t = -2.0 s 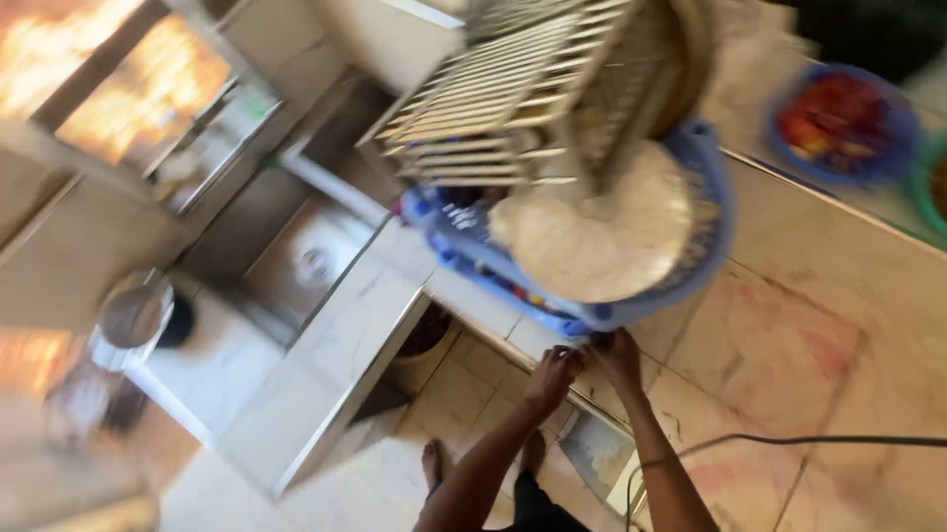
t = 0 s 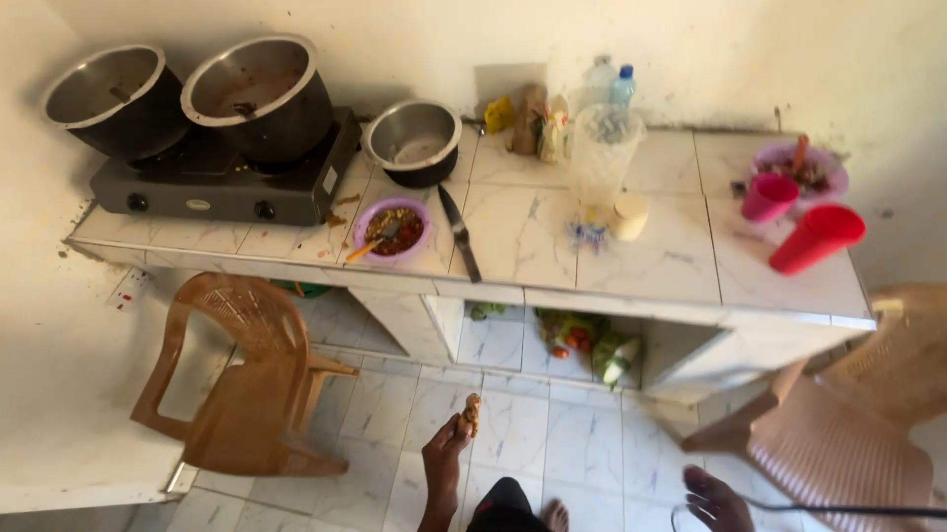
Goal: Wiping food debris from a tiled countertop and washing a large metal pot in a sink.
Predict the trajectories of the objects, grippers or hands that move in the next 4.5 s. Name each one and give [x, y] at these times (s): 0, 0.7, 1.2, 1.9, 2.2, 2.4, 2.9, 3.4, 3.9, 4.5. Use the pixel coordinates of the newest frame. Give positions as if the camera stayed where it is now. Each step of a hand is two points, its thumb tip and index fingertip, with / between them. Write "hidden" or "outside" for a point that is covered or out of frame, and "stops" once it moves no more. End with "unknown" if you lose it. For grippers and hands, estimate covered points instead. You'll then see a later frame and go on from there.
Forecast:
piece of ginger root: [471, 415] [514, 211] [522, 168] stops
small red onion: hidden [551, 251] [549, 175] stops
small cream lidded jar: [629, 216] [629, 216] [629, 216] [629, 216] [629, 216] [629, 216] [633, 216] [667, 180] [659, 121] [659, 121]
left hand: [468, 429]/[460, 421] [515, 213]/[506, 206] [516, 177]/[501, 167] [457, 239]/[425, 252] [467, 250]/[437, 259] [476, 243]/[447, 252] [556, 236]/[554, 234] [556, 249]/[556, 247] [549, 259]/[549, 259] [574, 234]/[573, 226]
right hand: [691, 467]/[684, 460] [539, 247]/[542, 247] [540, 215]/[537, 194] [610, 240]/[600, 235] [636, 247]/[624, 247] [642, 249]/[642, 252] [618, 247]/[643, 212] [648, 204]/[678, 188] [630, 192]/[657, 159] [639, 187]/[642, 182]

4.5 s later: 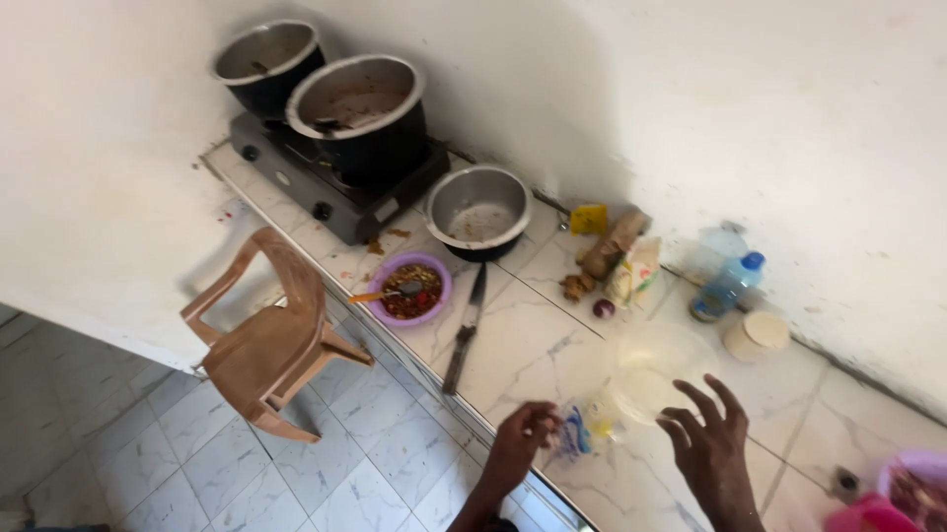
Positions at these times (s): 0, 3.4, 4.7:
translucent plastic jug: [658, 372] [112, 201] hidden
left hand: [549, 425]/[557, 412] [143, 236]/[140, 217] unknown
right hand: [660, 421]/[666, 418] [330, 87]/[320, 62] [299, 61]/[303, 67]

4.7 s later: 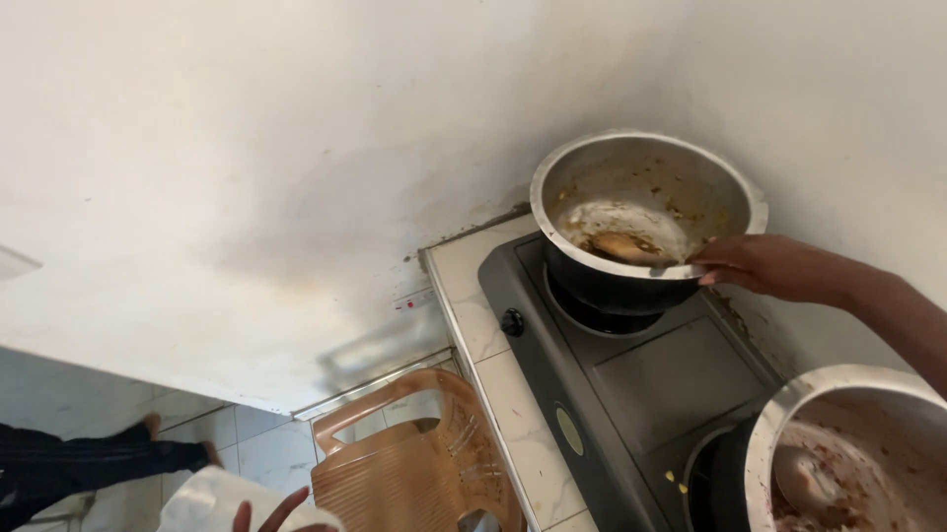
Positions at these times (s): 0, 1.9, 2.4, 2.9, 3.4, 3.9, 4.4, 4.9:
black metal pot with brown residue: [644, 219] hidden outside hidden hidden hidden hidden hidden

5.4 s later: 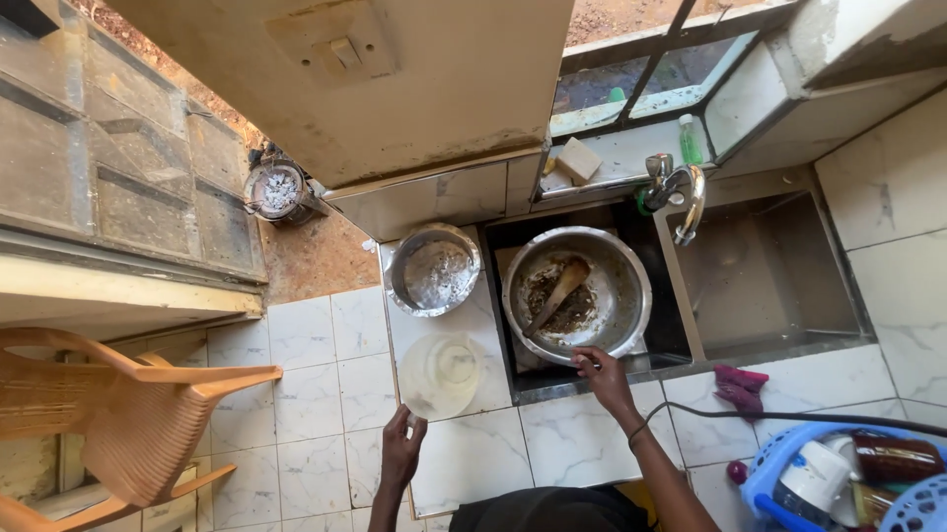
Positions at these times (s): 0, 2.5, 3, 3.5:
left hand: [424, 416]/[425, 412] outside outside outside

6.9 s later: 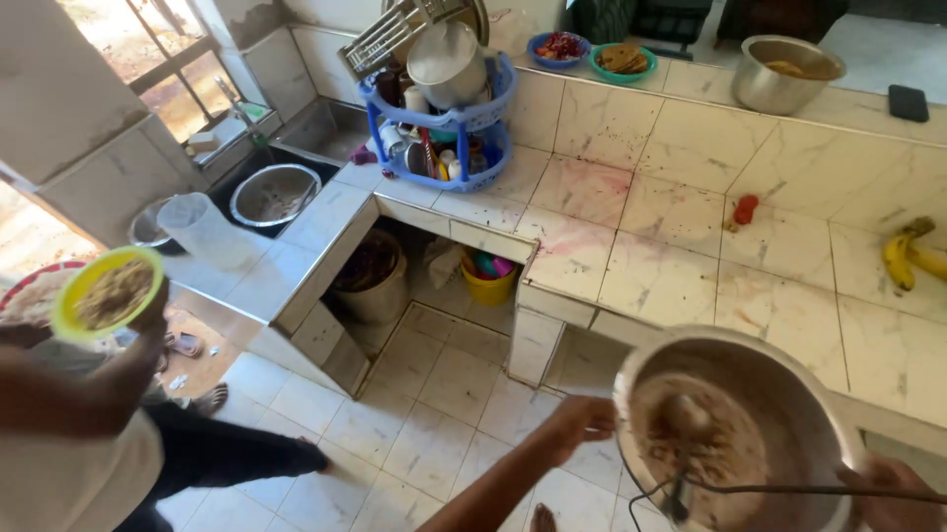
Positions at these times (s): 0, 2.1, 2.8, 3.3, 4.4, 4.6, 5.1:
purple cloth: [363, 155] [363, 155] [363, 155] [354, 157] [267, 160] [273, 161] [275, 155]
left hand: [613, 407]/[621, 416] [369, 246]/[380, 247] [292, 233]/[300, 236] [279, 190]/[288, 193] [254, 154]/[263, 168] [262, 156]/[270, 164] [269, 152]/[273, 160]

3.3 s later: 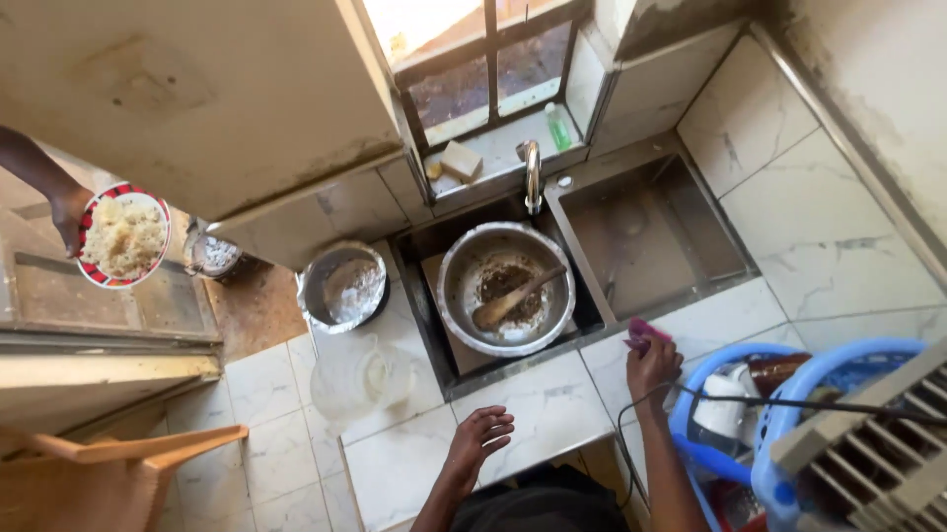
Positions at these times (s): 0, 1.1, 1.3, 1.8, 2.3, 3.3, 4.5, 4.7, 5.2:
purple cloth: [645, 335] [519, 295] [527, 298] [541, 253] [544, 258] [533, 240] [570, 271] [566, 283] [540, 292]
metal ladle with black handle: hidden hidden hidden hidden hidden hidden [606, 238] [569, 274] [531, 288]
left hand: [492, 413]/[503, 410] [509, 279]/[508, 280] [519, 281]/[521, 283] [537, 243]/[534, 250] [538, 244]/[536, 249] [530, 248]/[530, 251] [555, 263]/[562, 262] [560, 264]/[569, 273] [533, 276]/[539, 289]
right hand: [634, 347]/[638, 336] [515, 135]/[509, 134] [525, 128]/[509, 138] [531, 134]/[524, 142] [526, 133]/[511, 141] [521, 248]/[511, 250] [583, 292]/[578, 291] [553, 320]/[547, 320] [622, 253]/[631, 248]

